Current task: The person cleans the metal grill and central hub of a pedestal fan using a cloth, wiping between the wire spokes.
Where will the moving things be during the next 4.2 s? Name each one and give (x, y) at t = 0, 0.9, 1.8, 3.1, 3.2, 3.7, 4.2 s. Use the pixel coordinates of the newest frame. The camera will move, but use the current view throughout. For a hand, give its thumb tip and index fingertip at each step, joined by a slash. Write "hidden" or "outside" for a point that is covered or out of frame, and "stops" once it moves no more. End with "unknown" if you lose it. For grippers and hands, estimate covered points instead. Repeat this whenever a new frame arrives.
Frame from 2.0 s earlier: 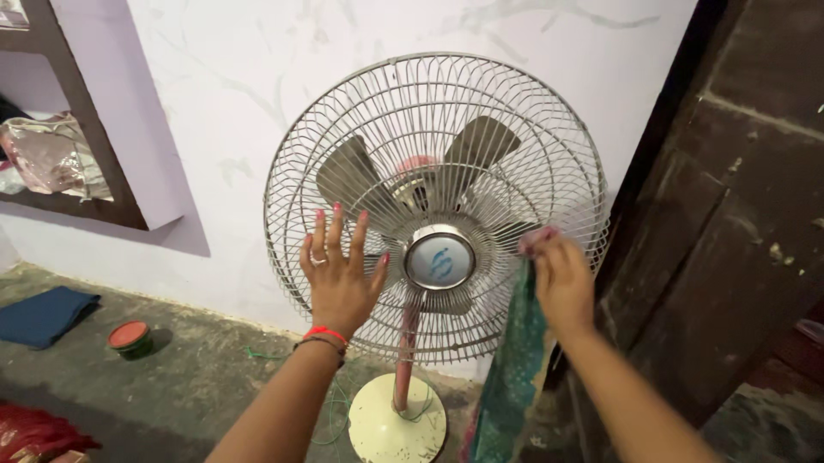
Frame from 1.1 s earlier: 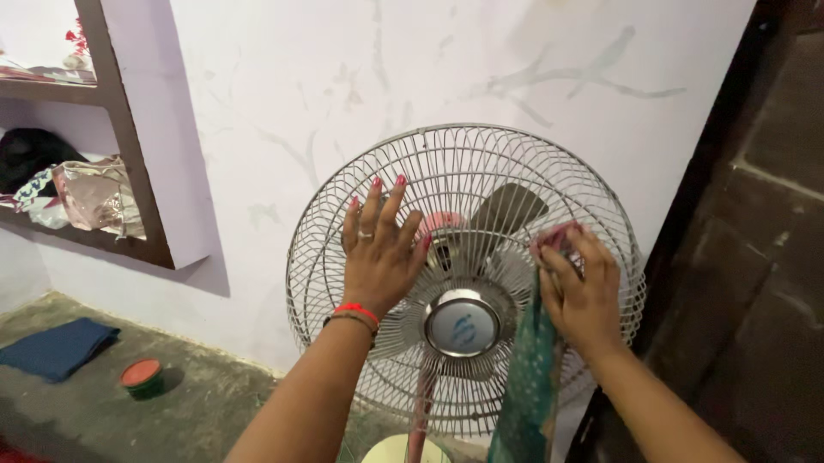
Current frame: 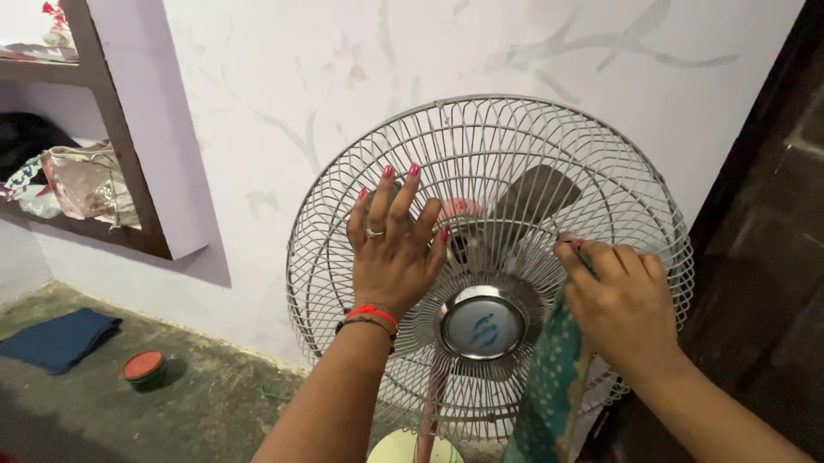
green dotted cloth: (554, 370) (560, 394) (518, 382) (535, 362) (530, 375) (532, 454) (533, 451)
left hand: (440, 229)/(433, 204) (443, 230)/(436, 204) (441, 225)/(435, 199) (444, 229)/(437, 200) (445, 229)/(437, 198) (455, 250)/(443, 201) (455, 262)/(440, 196)
right hand: (571, 278)/(562, 245) (579, 351)/(543, 305) (512, 344)/(521, 309) (521, 262)/(555, 215) (516, 279)/(541, 235) (544, 381)/(532, 341) (543, 408)/(516, 364)

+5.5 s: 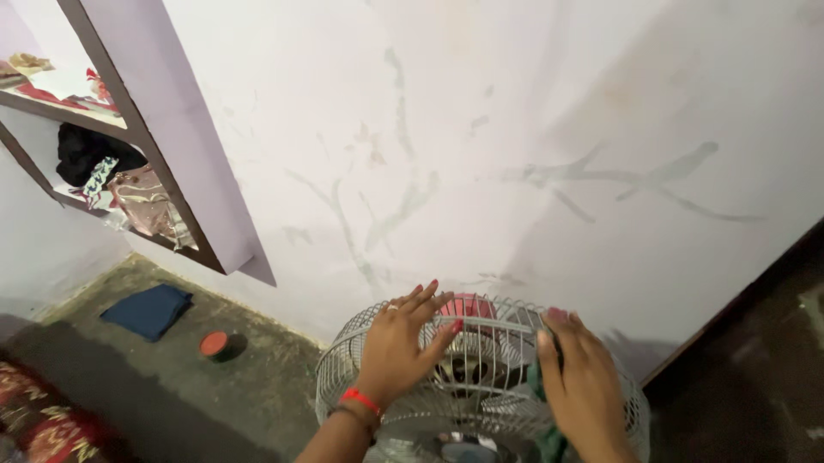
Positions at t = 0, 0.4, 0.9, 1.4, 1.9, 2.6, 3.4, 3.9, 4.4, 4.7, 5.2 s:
green dotted cloth: (543, 399) (540, 437) (538, 420) (529, 410) (530, 417) (530, 411) (524, 408) (521, 420) (522, 428) (518, 423) (556, 420)
left hand: (455, 325)/(448, 292) (459, 280)/(446, 266) (458, 284)/(449, 268) (459, 281)/(446, 269) (456, 284)/(445, 273) (455, 281)/(445, 270) (453, 283)/(444, 271) (453, 292)/(446, 273) (437, 309)/(427, 278) (431, 325)/(415, 290) (428, 347)/(399, 316)
right hand: (542, 337)/(551, 314) (540, 270)/(545, 275) (548, 272)/(551, 277) (553, 270)/(557, 275) (552, 274)/(550, 279) (557, 277)/(555, 282) (555, 274)/(555, 280) (564, 288)/(564, 291) (555, 296)/(555, 291) (557, 298)/(559, 290) (551, 317)/(563, 302)

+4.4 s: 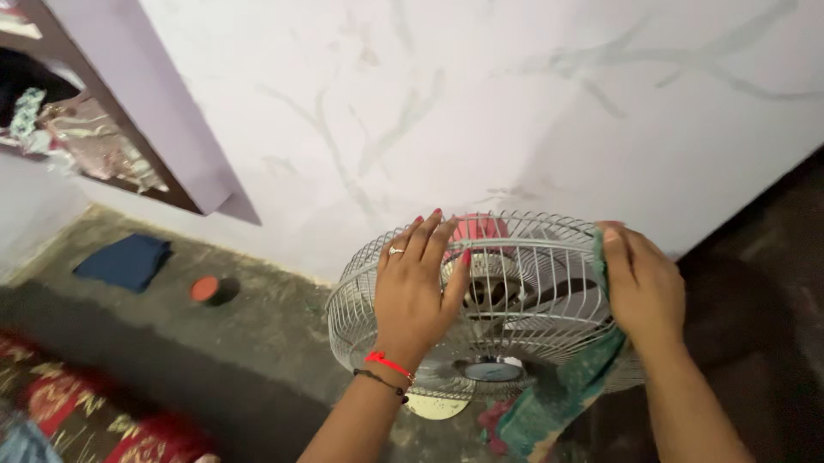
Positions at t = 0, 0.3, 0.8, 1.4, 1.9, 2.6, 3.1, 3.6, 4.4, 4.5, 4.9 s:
green dotted cloth: (566, 386) (561, 381) (593, 368) (573, 399) (549, 355) (571, 325) (574, 356) (573, 395) (581, 409) (574, 398) (585, 409)
left hand: (465, 257)/(450, 218) (458, 276)/(436, 234) (454, 302)/(416, 267) (462, 328)/(435, 297) (477, 377)/(462, 350) (472, 376)/(470, 358) (479, 384)/(483, 368) (492, 382)/(496, 369) (498, 374)/(506, 362) stops
right hand: (610, 233)/(603, 227) (613, 235)/(610, 225) (591, 257)/(604, 239) (560, 303)/(591, 277) (518, 376)/(557, 346) (536, 346)/(573, 335) (560, 360)/(577, 354) (562, 376)/(586, 365) (586, 387)/(593, 373) (573, 388)/(589, 372) (583, 385)/(586, 374)

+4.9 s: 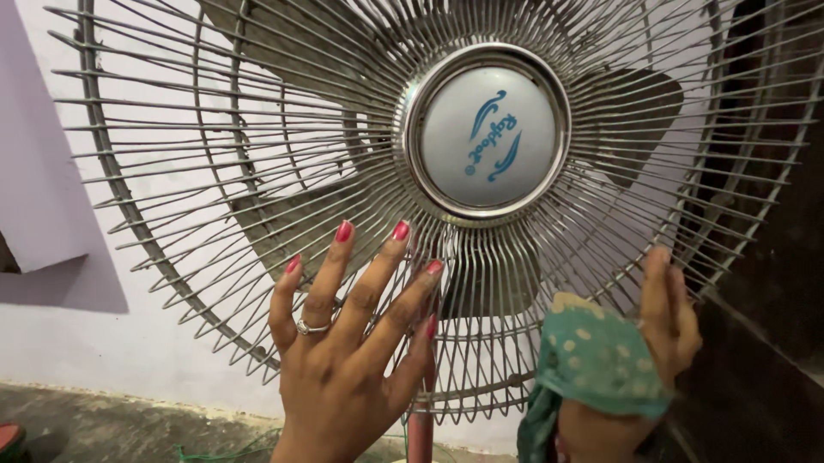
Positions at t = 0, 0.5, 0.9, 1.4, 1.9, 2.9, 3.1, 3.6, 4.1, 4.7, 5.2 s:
green dotted cloth: (592, 367) (552, 330) (557, 359) (533, 332) (572, 386) (543, 336) (587, 376) (616, 364) (596, 353) (467, 336) (461, 330)
left hand: (422, 313)/(432, 263) (425, 314)/(434, 262) (421, 311)/(430, 261) (424, 312)/(430, 261) (421, 316)/(430, 265) (426, 322)/(432, 272) (423, 325)/(429, 275) (420, 329)/(431, 281) (428, 336)/(432, 287) (417, 318)/(426, 284) (433, 323)/(423, 269)
right hand: (570, 313)/(570, 307) (514, 353)/(542, 286) (547, 317)/(565, 289) (499, 334)/(526, 277) (568, 319)/(573, 306) (513, 343)/(544, 279) (515, 343)/(546, 274) (609, 282)/(637, 239) (600, 309)/(609, 271) (606, 299)/(586, 292) (463, 337)/(450, 298)

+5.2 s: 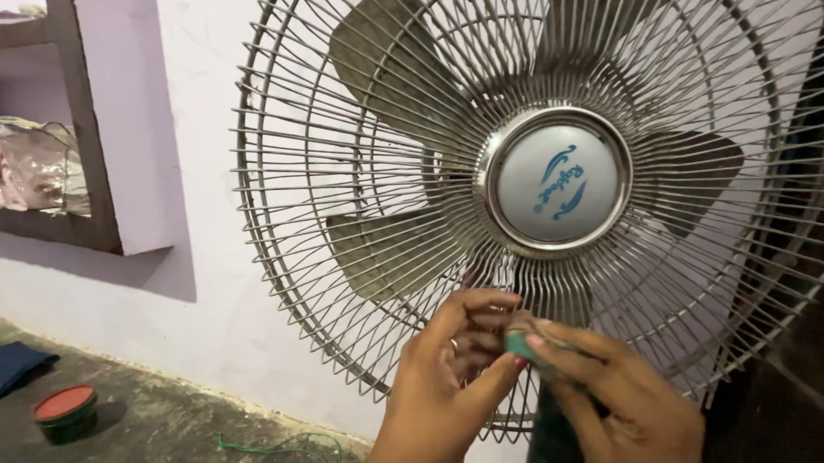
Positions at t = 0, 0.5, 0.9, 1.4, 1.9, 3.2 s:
green dotted cloth: (538, 367) (543, 334) (512, 381) (526, 355) (524, 384) (532, 357)
left hand: (516, 354)/(509, 307) (442, 327)/(439, 289) (443, 323)/(432, 286) (434, 312)/(433, 284) (433, 315)/(431, 288) (428, 319)/(429, 299)
right hand: (536, 376)/(527, 337) (524, 316)/(536, 285) (504, 364)/(503, 339) (506, 340)/(516, 316) (513, 388)/(509, 345) (526, 345)/(528, 306)

